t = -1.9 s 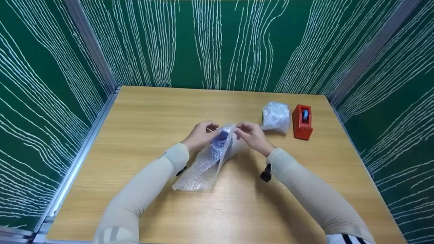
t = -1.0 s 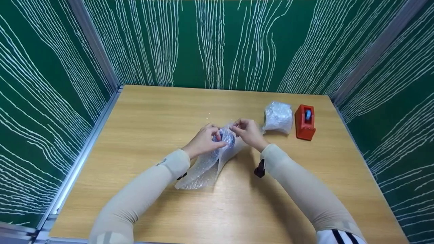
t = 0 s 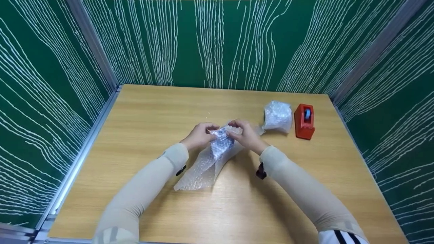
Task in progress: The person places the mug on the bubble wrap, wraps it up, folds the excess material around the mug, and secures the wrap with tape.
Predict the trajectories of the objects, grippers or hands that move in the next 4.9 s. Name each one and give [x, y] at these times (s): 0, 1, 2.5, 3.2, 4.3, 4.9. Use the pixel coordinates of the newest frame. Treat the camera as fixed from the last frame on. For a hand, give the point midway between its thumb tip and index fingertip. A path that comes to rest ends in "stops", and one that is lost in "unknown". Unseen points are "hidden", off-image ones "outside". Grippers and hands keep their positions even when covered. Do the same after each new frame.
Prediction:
right hand: [236, 128] [232, 146] [237, 150] [242, 132] stops

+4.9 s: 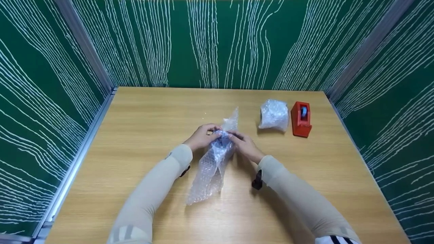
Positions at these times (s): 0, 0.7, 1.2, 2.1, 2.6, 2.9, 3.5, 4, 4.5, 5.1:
left hand: [230, 132] [230, 132] [230, 131] [231, 126] [229, 122] [231, 119] [233, 125] [230, 127] [231, 127] [233, 135]
right hand: [236, 132] [247, 124] [244, 123] [238, 121] [239, 129] [240, 128] [240, 129] [239, 130] [241, 129] [240, 132]

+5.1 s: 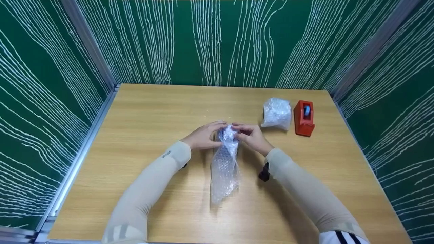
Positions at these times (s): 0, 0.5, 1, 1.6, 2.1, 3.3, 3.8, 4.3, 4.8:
right hand: [242, 130] [243, 136] [241, 139] [239, 138] [237, 137] [246, 148] [242, 167] [242, 166] [246, 147]

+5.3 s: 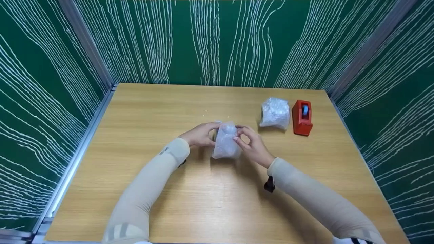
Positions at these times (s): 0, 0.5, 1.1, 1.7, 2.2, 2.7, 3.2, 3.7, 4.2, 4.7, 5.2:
left hand: [231, 135] [229, 136] [235, 132] [234, 129] [236, 126] [239, 134] stops
right hand: [244, 137] [243, 135] [242, 134] [244, 134] [244, 132] [243, 130] [248, 128] [264, 121] [282, 113] [299, 110] [310, 111]

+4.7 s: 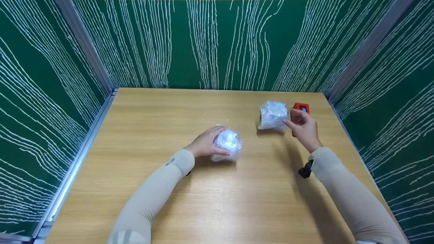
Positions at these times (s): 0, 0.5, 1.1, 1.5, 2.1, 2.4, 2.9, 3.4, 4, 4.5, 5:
strip of clear tape: hidden hidden hidden hidden hidden hidden hidden hidden [310, 121] [307, 130] [305, 131]
right hand: [296, 113] [308, 114] [312, 118] [312, 121] [313, 120] [315, 120] [315, 117] [319, 120] [323, 123] [318, 133] unknown

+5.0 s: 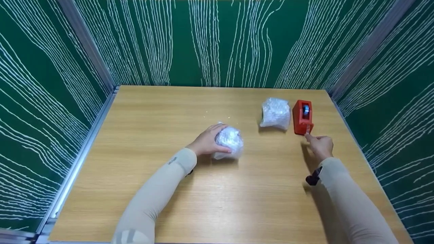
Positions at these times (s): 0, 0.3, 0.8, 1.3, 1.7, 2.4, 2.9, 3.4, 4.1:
strip of clear tape: [307, 129] [306, 130] [307, 127] [308, 126] [308, 127] [309, 128] [303, 131] [290, 127] [272, 124]

